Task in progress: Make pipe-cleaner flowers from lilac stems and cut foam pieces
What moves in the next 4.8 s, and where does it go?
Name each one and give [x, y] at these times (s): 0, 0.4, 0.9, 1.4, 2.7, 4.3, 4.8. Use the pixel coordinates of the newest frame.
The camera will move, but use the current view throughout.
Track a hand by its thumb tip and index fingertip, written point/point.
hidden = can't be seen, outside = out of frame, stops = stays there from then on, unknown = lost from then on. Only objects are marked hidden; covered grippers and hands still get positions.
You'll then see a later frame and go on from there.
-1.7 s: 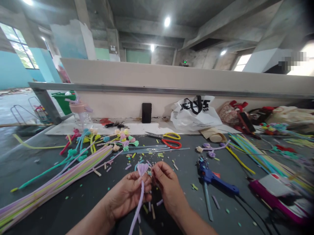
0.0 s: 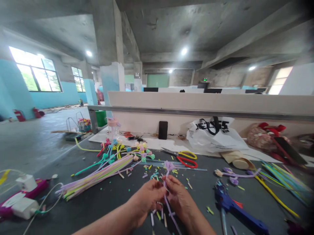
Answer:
lilac pipe-cleaner flower: [165, 184] [158, 176] [157, 177] [156, 173] [116, 167] [126, 162] [126, 162]
left hand: [168, 188]/[166, 190] [162, 179]/[160, 184] [158, 181]/[156, 183] [162, 176]/[157, 179] [130, 151]/[130, 155] unknown
right hand: [166, 179]/[165, 179] [164, 179]/[162, 178] [161, 180]/[165, 185] [171, 177]/[169, 183] [172, 173]/[174, 178] [167, 175]/[169, 180] [165, 177]/[168, 181]

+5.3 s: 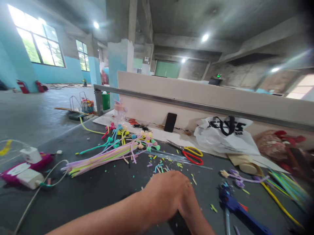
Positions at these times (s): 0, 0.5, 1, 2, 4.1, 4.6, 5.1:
left hand: [182, 193]/[190, 190] [163, 172]/[166, 177] [163, 175]/[167, 181] [158, 168]/[157, 175] unknown
right hand: [174, 173]/[175, 182] [168, 173]/[165, 180] [166, 177]/[162, 181] [172, 173]/[171, 182] [181, 171]/[183, 165] [181, 173]/[183, 165] [179, 173]/[181, 165]

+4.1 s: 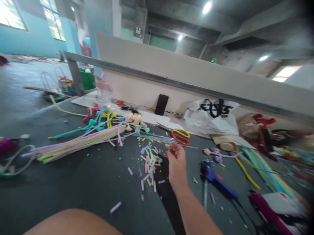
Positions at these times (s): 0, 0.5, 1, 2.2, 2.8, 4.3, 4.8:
long lilac pipe cleaner: hidden hidden hidden [176, 132] [167, 130] [157, 121] [131, 130]
right hand: [168, 150]/[171, 145] [168, 153]/[171, 145] [166, 153]/[169, 145] [178, 146]/[168, 149] [166, 149]/[158, 156] [171, 147]/[165, 152] [191, 148]/[184, 148]

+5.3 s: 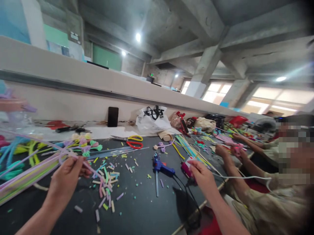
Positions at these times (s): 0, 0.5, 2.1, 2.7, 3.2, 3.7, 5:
long lilac pipe cleaner: [61, 150] [60, 146] [44, 188] [21, 199] [22, 196] [27, 198] [21, 202]
red and yellow scissors: [130, 140] [130, 139] hidden [130, 201] [131, 202] [130, 202] [123, 206]
left hand: [87, 158]/[87, 162] [88, 159]/[88, 164] [105, 173]/[94, 176] [102, 175]/[92, 178] [103, 176]/[94, 178] [99, 176]/[91, 179] [103, 176]/[95, 181]
right hand: [190, 167]/[188, 164] [135, 135]/[135, 134] unknown

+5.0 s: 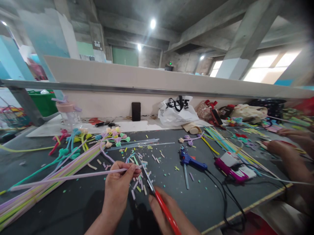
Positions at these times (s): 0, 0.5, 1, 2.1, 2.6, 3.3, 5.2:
long lilac pipe cleaner: [83, 176] [87, 175] [89, 178] [88, 178] [100, 171] [98, 174] [106, 171]
right hand: [150, 194]/[147, 200] [148, 199]/[148, 209] [151, 197]/[147, 198] [150, 198]/[149, 206] stops

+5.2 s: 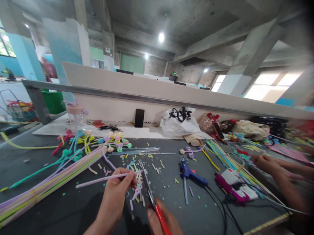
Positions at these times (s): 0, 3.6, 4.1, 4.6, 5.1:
long lilac pipe cleaner: [108, 178] [114, 176] [115, 178] stops

